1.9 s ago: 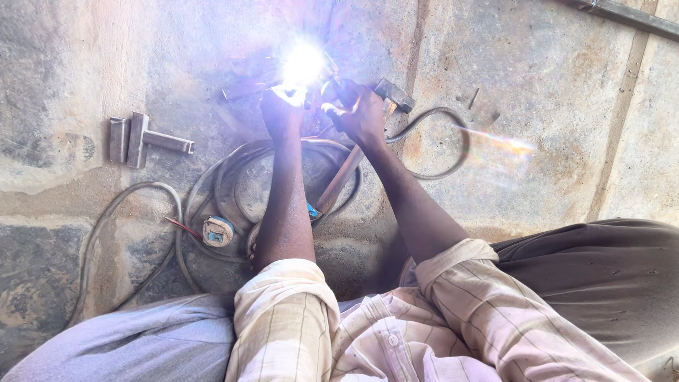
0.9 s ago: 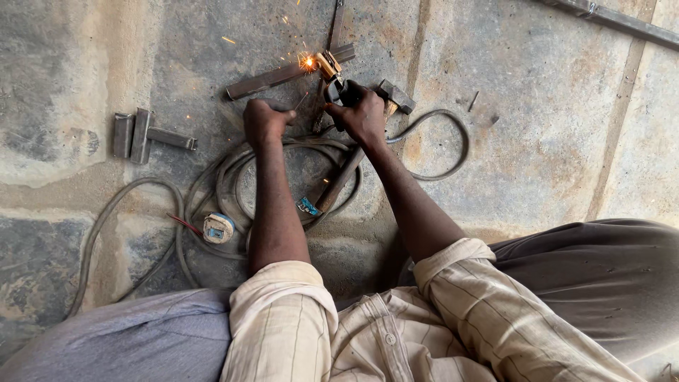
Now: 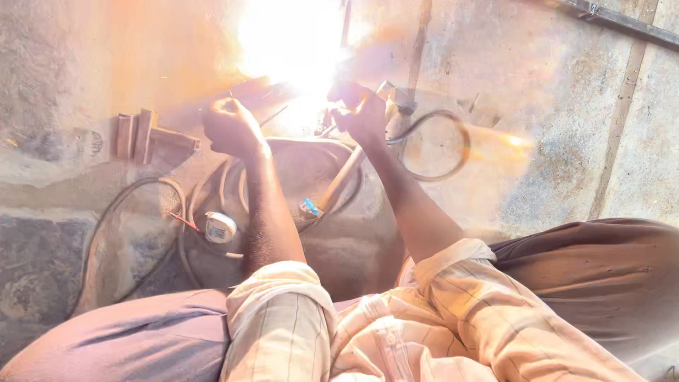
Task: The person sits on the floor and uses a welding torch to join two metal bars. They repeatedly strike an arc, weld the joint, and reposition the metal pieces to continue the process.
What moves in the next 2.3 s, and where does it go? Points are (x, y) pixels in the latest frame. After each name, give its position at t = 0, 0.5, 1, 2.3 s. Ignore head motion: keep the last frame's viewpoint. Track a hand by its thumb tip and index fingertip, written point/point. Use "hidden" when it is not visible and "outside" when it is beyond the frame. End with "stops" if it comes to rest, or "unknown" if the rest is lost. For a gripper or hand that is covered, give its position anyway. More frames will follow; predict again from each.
yellow and black electrode holder with cable: (335, 87) (336, 75) (341, 66) (341, 79)
right hand: (330, 105)/(338, 97) (330, 97)/(339, 87) (334, 93)/(343, 81) (336, 104)/(345, 91)

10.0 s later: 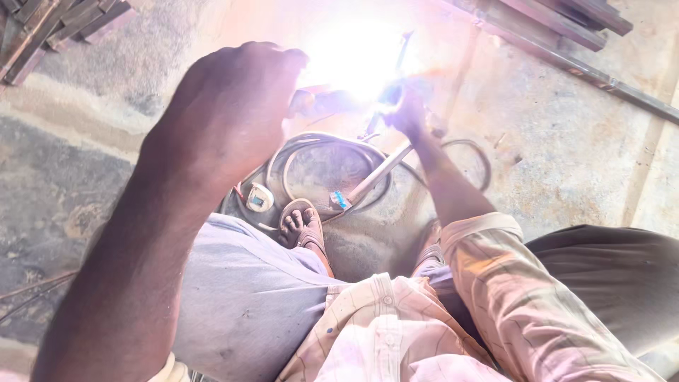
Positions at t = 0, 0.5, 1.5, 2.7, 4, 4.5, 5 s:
yellow and black electrode holder with cable: (393, 93) (460, 52) (431, 84) (526, 54) (521, 84) (488, 102) (483, 97)
long welding electrode: hidden hidden hidden hidden (319, 67) (345, 75) (308, 81)
tiny dark electrode stub: hidden (454, 18) hidden (472, 38) hidden (444, 40) (444, 40)
left hand: (301, 105)/(290, 88) (260, 24)/outside outside outside (413, 64)/(416, 52) (433, 73)/(437, 58) (437, 76)/(442, 57)
right hand: (382, 105)/(385, 96) (455, 54)/(450, 65) (435, 104)/(436, 104) (526, 89)/(539, 75) (522, 132)/(523, 100) (490, 146)/(479, 137) (487, 147)/(477, 113)

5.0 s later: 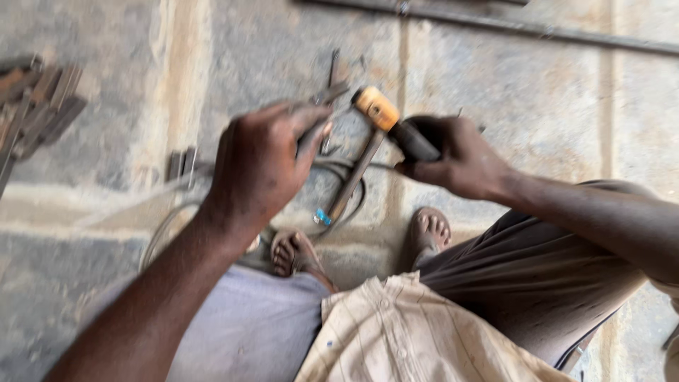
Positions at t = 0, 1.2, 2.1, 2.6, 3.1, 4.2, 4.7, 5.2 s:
yellow and black electrode holder with cable: (395, 125) (492, 69) (437, 122) (429, 139) (407, 175) (391, 142) (401, 152) (401, 194)
square steel tube workpiece: (311, 104) (311, 104) (316, 122) (314, 118) stops
long welding electrode: (210, 173) hidden (361, 77) (355, 90) (356, 120) (352, 93) (354, 98) (350, 137)
left hand: (326, 132)/(325, 115) (190, 2)/(188, 20) (279, 147)/(278, 135) (279, 143)/(274, 132) (275, 143)/(273, 133) (278, 145)/(273, 136) (277, 147)/(271, 137) (273, 145)/(271, 140)
right hand: (410, 173)/(397, 138) (463, 104)/(484, 86) (420, 159)/(447, 129) (416, 174)/(439, 138) (393, 198)/(417, 169) (379, 166)/(397, 146) (387, 175)/(402, 157) (389, 214)/(406, 189)

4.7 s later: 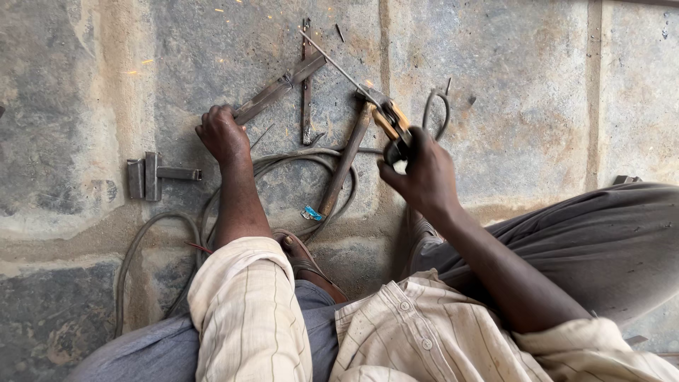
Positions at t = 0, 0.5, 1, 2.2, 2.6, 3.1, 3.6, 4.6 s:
yellow and black electrode holder with cable: (399, 135) (399, 181) (394, 180) (393, 178) (393, 178) (392, 178) (392, 178) (405, 167)
long welding electrode: (339, 69) (335, 116) (333, 117) (335, 116) (333, 116) (333, 117) (333, 117) (345, 105)
right hand: (384, 163)/(401, 141) (387, 204)/(404, 175) (383, 203)/(401, 171) (383, 201)/(400, 171) (382, 201)/(399, 172) (382, 201)/(398, 172) (382, 201)/(398, 173) (387, 194)/(402, 172)

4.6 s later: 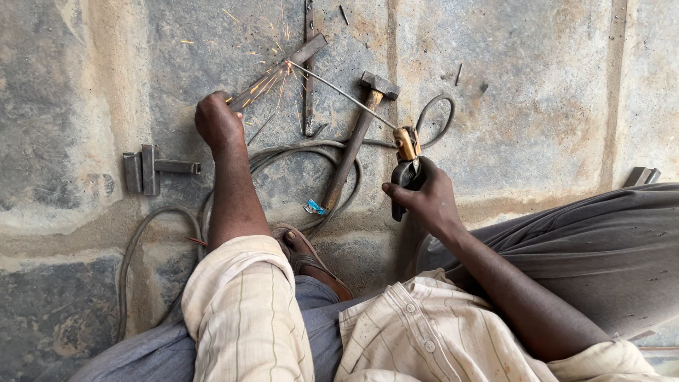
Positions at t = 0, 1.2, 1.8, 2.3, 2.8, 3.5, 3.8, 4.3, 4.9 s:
yellow and black electrode holder with cable: (407, 161) (395, 169) stops
long welding electrode: (344, 93) (332, 102) stops

